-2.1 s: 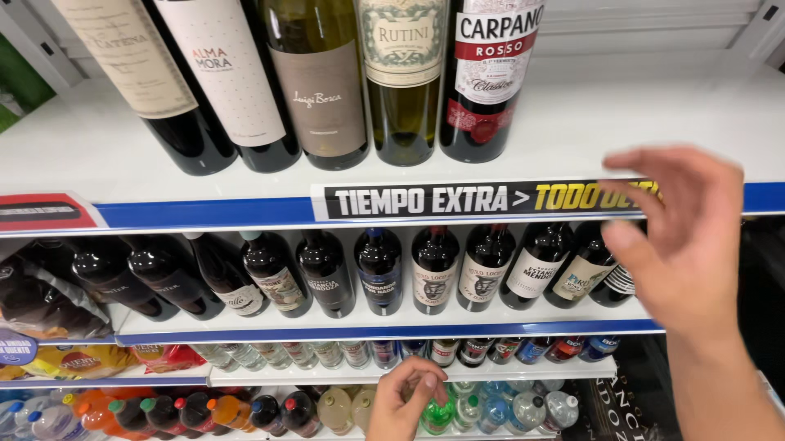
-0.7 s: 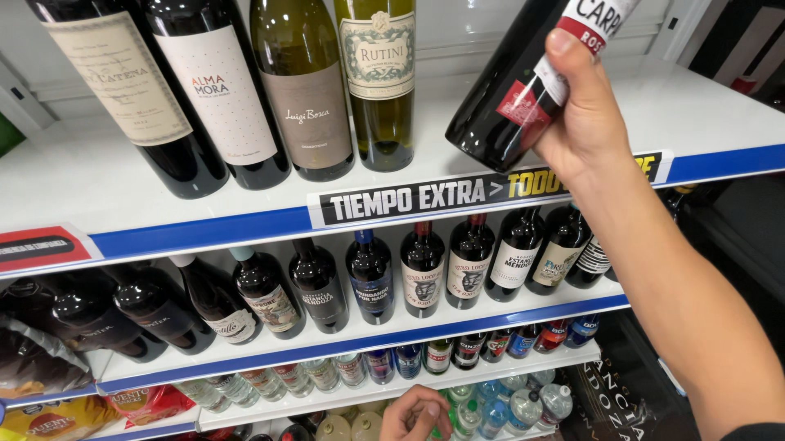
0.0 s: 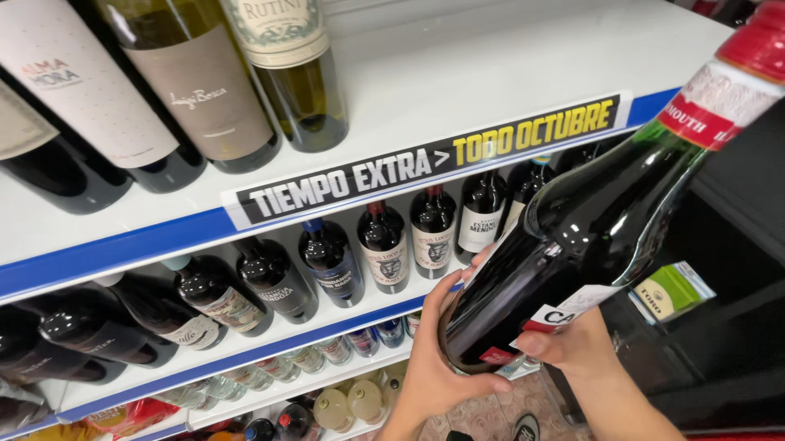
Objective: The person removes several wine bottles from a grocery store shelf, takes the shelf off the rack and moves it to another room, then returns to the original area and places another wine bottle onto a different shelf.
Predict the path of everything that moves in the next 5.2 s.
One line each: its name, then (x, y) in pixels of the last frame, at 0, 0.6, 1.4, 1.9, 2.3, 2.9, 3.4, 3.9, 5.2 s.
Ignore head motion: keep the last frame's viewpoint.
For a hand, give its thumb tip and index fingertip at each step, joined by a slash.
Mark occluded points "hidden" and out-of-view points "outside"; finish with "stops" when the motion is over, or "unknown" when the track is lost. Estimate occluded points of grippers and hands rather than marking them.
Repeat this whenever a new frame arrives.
Carpano Rosso vermouth bottle with red cap: (589, 233) (684, 344) outside outside (766, 79) (746, 82) (739, 84) (736, 84) (758, 58)
left hand: (509, 396)/(459, 276) (548, 369)/(528, 305) (654, 301)/(660, 294) (646, 280)/(647, 286) (619, 269)/(622, 280) (617, 265)/(620, 278) (619, 262)/(624, 274) (624, 263)/(630, 275) (619, 274)/(626, 281)
right hand: (522, 349)/(491, 265) (755, 347)/(710, 308) outside outside outside (759, 27)/(766, 39) (755, 22)/(768, 32) (755, 20)/(763, 32) (783, 127)/(762, 114)

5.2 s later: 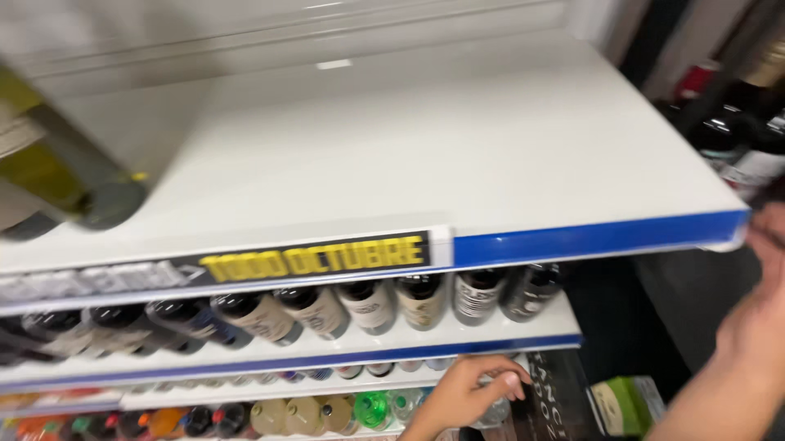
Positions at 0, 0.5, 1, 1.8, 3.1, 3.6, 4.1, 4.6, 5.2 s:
Rutini white wine bottle with gold cap: (31, 141) (31, 141) (31, 141) (31, 141) outside (83, 274) (291, 351) (443, 424) outside
left hand: (518, 380)/(529, 388) (441, 349)/(455, 356) (238, 376)/(278, 354) (35, 287)/(29, 246) (26, 287)/(22, 261) (151, 377)/(102, 294) (274, 414)/(243, 349) (341, 412)/(361, 381) (459, 397)/(504, 403)

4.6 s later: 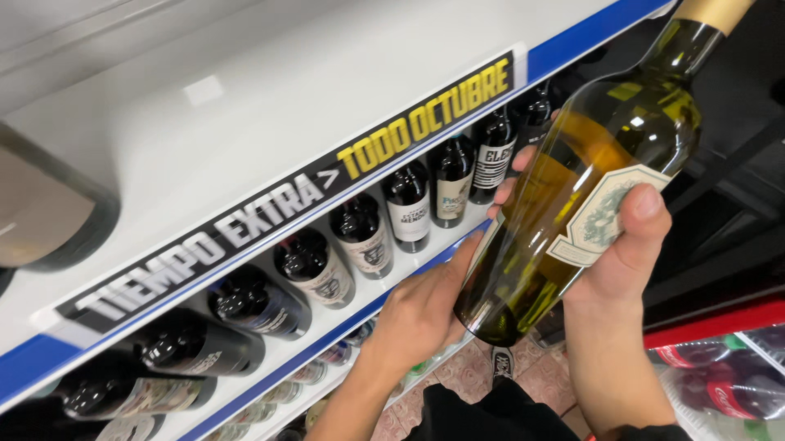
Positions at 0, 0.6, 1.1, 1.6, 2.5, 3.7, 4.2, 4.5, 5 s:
Rutini white wine bottle with gold cap: (586, 196) (701, 176) (715, 130) (715, 29) (657, 42) (656, 24) (646, 3) outside outside
left hand: (459, 294)/(474, 248) (530, 237)/(568, 214) (559, 201)/(578, 175) (579, 194)/(578, 196) (557, 203)/(557, 210) (545, 237)/(543, 246) (519, 243)/(522, 254) (523, 241)/(525, 255) (533, 239)/(535, 250)
right hand: (639, 200)/(551, 135) (776, 105)/(738, 115) (771, 65)/(753, 77) outside outside/(667, 6) (616, 56)/(674, 23) (609, 41)/(658, 4) (599, 40)/outside (600, 44)/(641, 5)

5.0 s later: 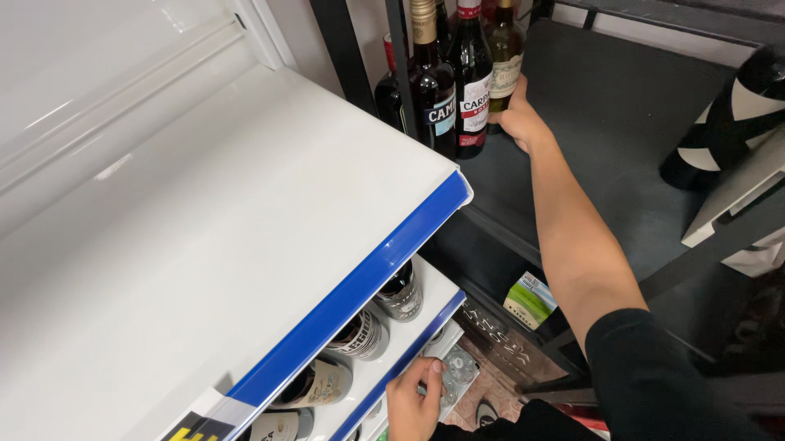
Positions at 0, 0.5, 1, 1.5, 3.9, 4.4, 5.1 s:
left hand: (439, 371)/(447, 377) (439, 374)/(448, 383) (448, 376)/(457, 384) (420, 401)/(431, 408) unknown
right hand: (479, 120)/(514, 72) (486, 121)/(515, 71) (485, 122)/(512, 70) (531, 85)/(545, 66) unknown

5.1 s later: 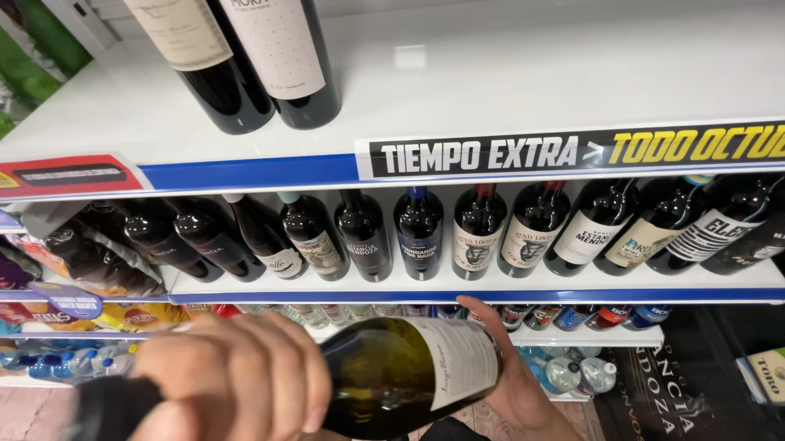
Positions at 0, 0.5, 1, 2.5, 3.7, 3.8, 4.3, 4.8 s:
Luigi Bosca wine bottle with brown label: (380, 374) (471, 383) (534, 368) outside outside outside outside outside
left hand: (192, 418)/outside (454, 343)/(434, 353) (559, 306)/(512, 331) outside (742, 326)/(733, 349) (747, 322)/(741, 346) outside outside
right hand: (513, 362)/(462, 305) (486, 373)/(468, 371) (539, 434)/(548, 367) outside outside outside outside outside

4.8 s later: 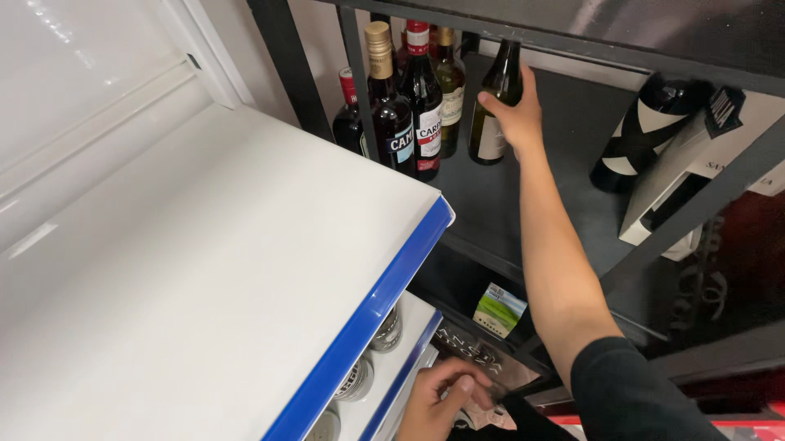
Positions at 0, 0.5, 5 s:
right hand: (484, 98)/(518, 63) (477, 142)/(508, 107) unknown

